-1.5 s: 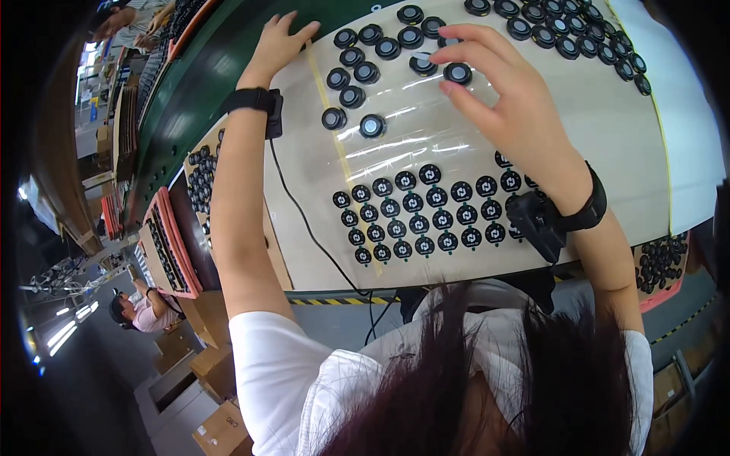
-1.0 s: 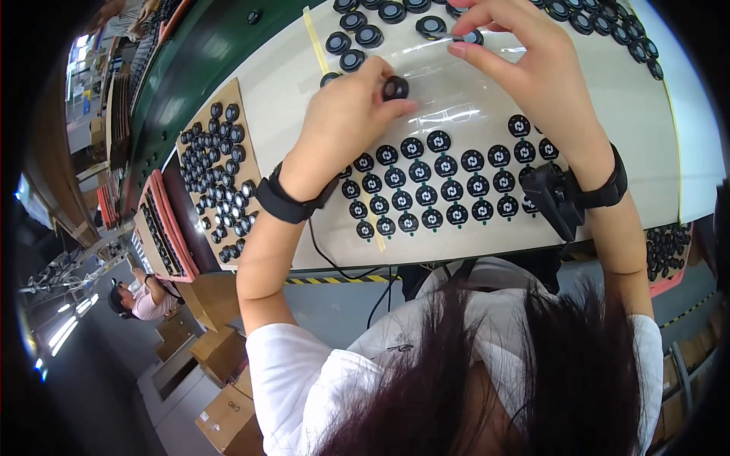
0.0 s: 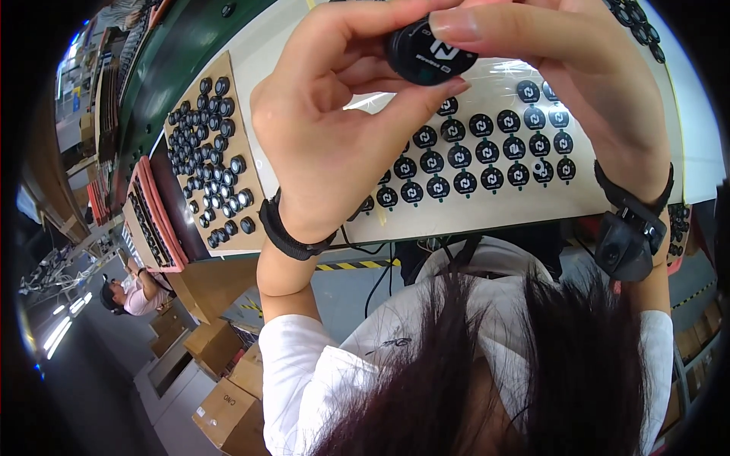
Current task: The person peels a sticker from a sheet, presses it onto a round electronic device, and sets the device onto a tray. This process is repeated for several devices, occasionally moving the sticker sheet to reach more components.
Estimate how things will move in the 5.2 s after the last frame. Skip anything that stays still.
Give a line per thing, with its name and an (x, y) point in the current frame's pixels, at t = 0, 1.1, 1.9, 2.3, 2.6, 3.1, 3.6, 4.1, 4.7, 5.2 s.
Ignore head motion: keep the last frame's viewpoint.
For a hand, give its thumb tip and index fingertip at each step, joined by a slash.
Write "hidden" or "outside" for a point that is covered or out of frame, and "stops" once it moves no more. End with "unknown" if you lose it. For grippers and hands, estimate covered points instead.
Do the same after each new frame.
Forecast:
clear sticker sheet: (473, 125) (473, 125) (473, 125) (473, 125) (444, 113) (424, 115) (422, 115) (442, 106) stops
round black device: (427, 51) (366, 90) outside (220, 31) (168, 68) stops
round black device: (335, 34) (335, 34) (335, 34) (335, 34) (335, 34) (335, 34) (335, 34) (352, 21) outside outside
round black logo sticker: (438, 52) (372, 80) outside hidden hidden hidden hidden hidden hidden hidden
round black logo sticker: hidden hidden hidden hidden hidden (444, 107) (443, 107) (462, 34) outside (425, 26)
round black logo sticker: (444, 105) (444, 105) (444, 105) (420, 81) (403, 65) (375, 43) (365, 46) hidden hidden hidden
left hand: (431, 86)/(396, 14) (404, 98)/(345, 29) (319, 14)/outside outside (387, 83)/(361, 73) (395, 87)/(356, 79) (394, 89)/(359, 77) (354, 42)/(357, 16) (420, 27)/outside (437, 60)/outside
right hand: (430, 24)/(448, 37) (358, 61)/(387, 67) (421, 62)/(408, 39) (419, 104)/(422, 96) (425, 105)/(423, 100) (451, 91)/(393, 51) (447, 102)/(382, 50) (481, 34)/outside unknown

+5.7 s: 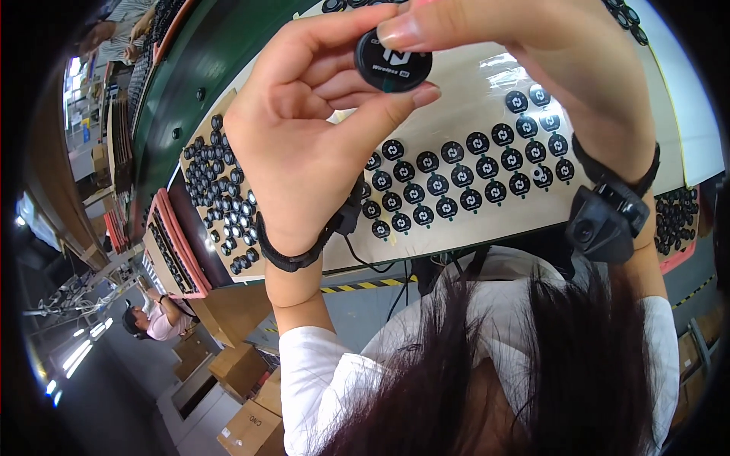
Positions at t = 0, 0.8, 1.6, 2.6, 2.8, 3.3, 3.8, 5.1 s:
round black device: (392, 59) (374, 57) hidden (235, 54) stops
round black device: (321, 45) (321, 45) (321, 45) (413, 52) (431, 57) (454, 46) (480, 37) hidden
round black logo sticker: (396, 59) (374, 60) hidden hidden hidden hidden hidden hidden
left hand: (397, 83)/(357, 15) (396, 76)/(350, 14) (262, 28)/(248, 15) (444, 94)/(417, 24) (448, 106)/(425, 33) (452, 95)/(424, 28) (447, 76)/(407, 11) (262, 30)/(256, 26)
right hand: outside (542, 8)/outside (424, 27)/outside (459, 36)/(478, 40) (467, 46)/(487, 48) (482, 68)/(483, 64) (468, 33)/(480, 35) (388, 144)/(387, 134)

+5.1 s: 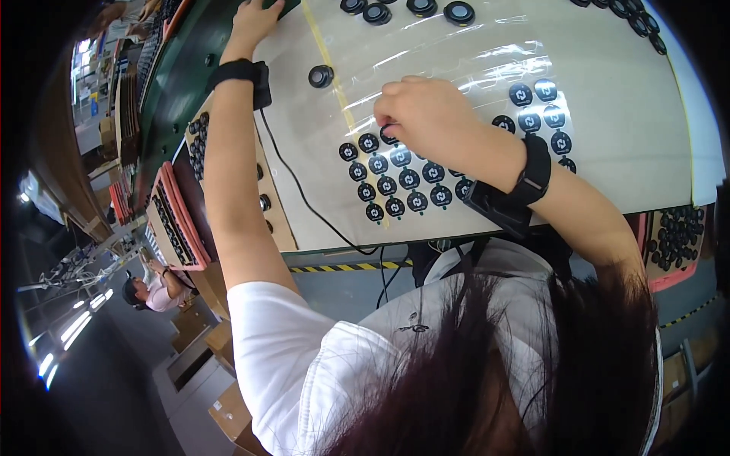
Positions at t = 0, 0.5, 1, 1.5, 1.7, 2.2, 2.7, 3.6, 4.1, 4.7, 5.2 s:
clear sticker sheet: (445, 131) (430, 147) (426, 128) (434, 131) stops
round black device: (321, 76) (321, 76) (321, 76) (311, 86) (337, 82) (372, 90) (384, 93) (394, 126) (287, 58) (219, 29) (219, 29)
round black device: (376, 14) (376, 14) (376, 14) (376, 14) (376, 14) (376, 14) (376, 14) (376, 14) (376, 14) (359, 20) (379, 16)
round black logo sticker: (368, 142) (368, 142) (372, 140) (357, 116) (387, 59) (408, 85) (403, 84) (395, 134) hidden hidden hidden
round black logo sticker: (389, 135) (396, 175) (296, 99) hidden hidden hidden hidden hidden outside (457, 3) (449, 39)
left hand: (253, 15)/(247, 11) (330, 127)/(295, 138) (332, 123)/(299, 135) (329, 82)/(318, 63) (338, 85)/(340, 59) (394, 119)/(378, 41) (382, 122)/(370, 50) (379, 144)/(383, 77) (264, 10)/outside (373, 33)/(375, 16) (401, 53)/(405, 13)
right hand: (377, 134)/(377, 124) (383, 156)/(377, 149) (360, 141)/(302, 110) (353, 123)/(302, 62) (416, 72)/outside (402, 67)/outside (403, 77)/outside (403, 29)/outside outside (473, 3)/(487, 3) (463, 15)/(483, 36)

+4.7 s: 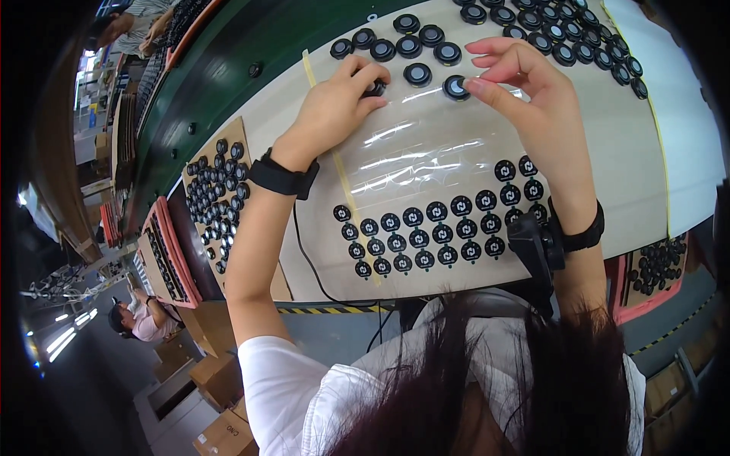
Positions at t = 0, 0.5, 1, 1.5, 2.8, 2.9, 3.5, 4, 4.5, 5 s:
clear sticker sheet: (424, 188) (424, 188) (424, 188) (424, 188) (424, 188) (424, 188) (447, 200) (455, 203) (464, 196) (464, 196)
round black device: (374, 88) (407, 138) (448, 160) (465, 158) (253, 55) (253, 56) (258, 94) stops
round black device: (456, 87) (456, 87) (456, 87) (456, 87) (456, 87) (456, 87) (456, 87) (456, 87) (459, 86) (490, 107)
round black logo sticker: (463, 94) (453, 132) (438, 147) (440, 141) hidden hidden hidden hidden hidden hidden
round black logo sticker: (528, 165) (528, 165) (528, 165) (528, 165) (528, 165) (528, 165) (528, 165) (526, 165) (560, 160) (565, 135)
round black logo sticker: (504, 170) (504, 170) (504, 170) (504, 170) (504, 170) (504, 170) (509, 188) (494, 85) (569, 64) hidden
left hand: (383, 96)/(386, 79) (413, 140)/(418, 99) (442, 166)/(421, 114) (455, 159)/(423, 103) (262, 60)/(256, 45) (252, 61)/(245, 49) (458, 176)/(489, 121) (463, 179)/(492, 124) (470, 149)/(474, 99) (484, 114)/(483, 82)
right hand: (475, 85)/(486, 84) (466, 112)/(479, 129) (432, 119)/(434, 129) (443, 111)/(436, 122) (512, 130)/(511, 121) (509, 135)/(507, 124) (510, 171)/(509, 164) (534, 157)/(502, 98) (565, 153)/(559, 65) (597, 159)/(610, 64)

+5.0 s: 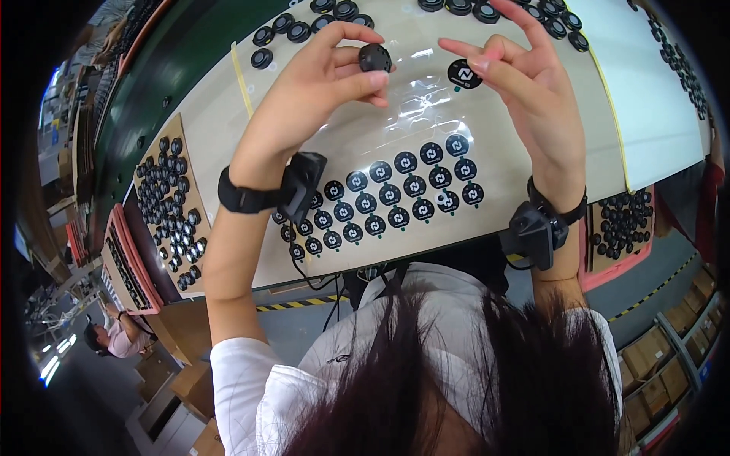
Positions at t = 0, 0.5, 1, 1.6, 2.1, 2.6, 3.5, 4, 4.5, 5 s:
round black device: (374, 59) (313, 148) (350, 184) (359, 181) (195, 56) (165, 87) (165, 87) (165, 87) (165, 87) hidden
round black device: (261, 58) (261, 58) (261, 58) (261, 58) (261, 58) (260, 57) (162, 188) (210, 182) (236, 179) (170, 119)
round black logo sticker: (464, 74) (384, 97) (376, 102) (358, 95) hidden hidden hidden hidden hidden hidden
round black logo sticker: hidden hidden hidden hidden outside (359, 18) (249, 143) (239, 162) (268, 162) hidden
left hand: (382, 72)/(386, 45) (382, 126)/(341, 50) (392, 124)/(350, 47) (373, 116)/(320, 44) (215, 57)/(211, 38) (277, 54)/(257, 44) (311, 140)/(274, 64) (301, 139)/(248, 77) (288, 150)/(266, 104) (210, 70)/(190, 60)
right hand: (509, 95)/outside (397, 70)/outside (397, 67)/outside (377, 76)/outside (413, 62)/(427, 3) unknown

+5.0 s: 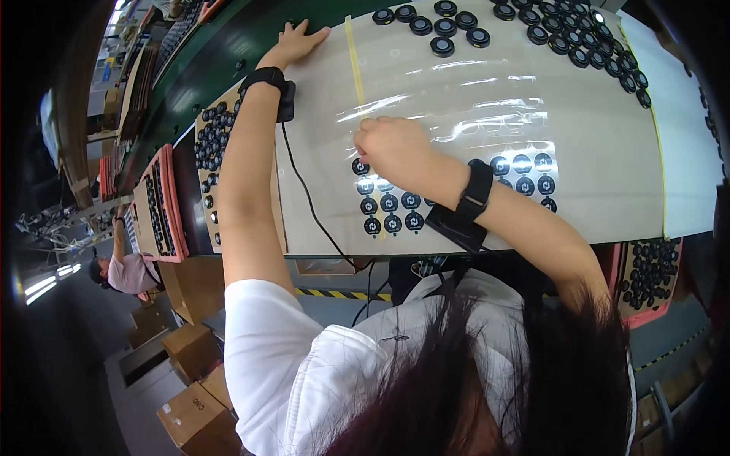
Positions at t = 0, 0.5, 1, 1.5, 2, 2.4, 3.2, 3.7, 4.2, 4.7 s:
round black device: (355, 43) (291, 24) (291, 24) (291, 24) (291, 24) (291, 24) (291, 24) (291, 24) (291, 24) hidden
round black device: (441, 46) (441, 46) (450, 46) (460, 73) (464, 78) (486, 72) (488, 88) (315, 42) (266, 42) (266, 42)
round black logo sticker: (360, 166) (354, 187) (488, 38) (473, 64) (470, 78) (482, 77) (459, 96) hidden hidden hidden
left hand: (315, 35)/(298, 20) (378, 112)/(367, 85) (458, 58)/(449, 35) (468, 113)/(463, 51) (461, 119)/(443, 62) (473, 110)/(451, 55) (459, 126)/(441, 83) (316, 29)/(303, 11) (395, 230)/(396, 173) (404, 253)/(410, 214)
right hand: (367, 159)/(369, 151) (356, 176)/(360, 171) (494, 44)/(512, 48) (499, 98)/(510, 101) (476, 85)/(490, 100) (482, 100)/(495, 108) (452, 92)/(468, 59) (525, 99)/(528, 46) (619, 167)/(585, 130) (602, 253)/(558, 269)

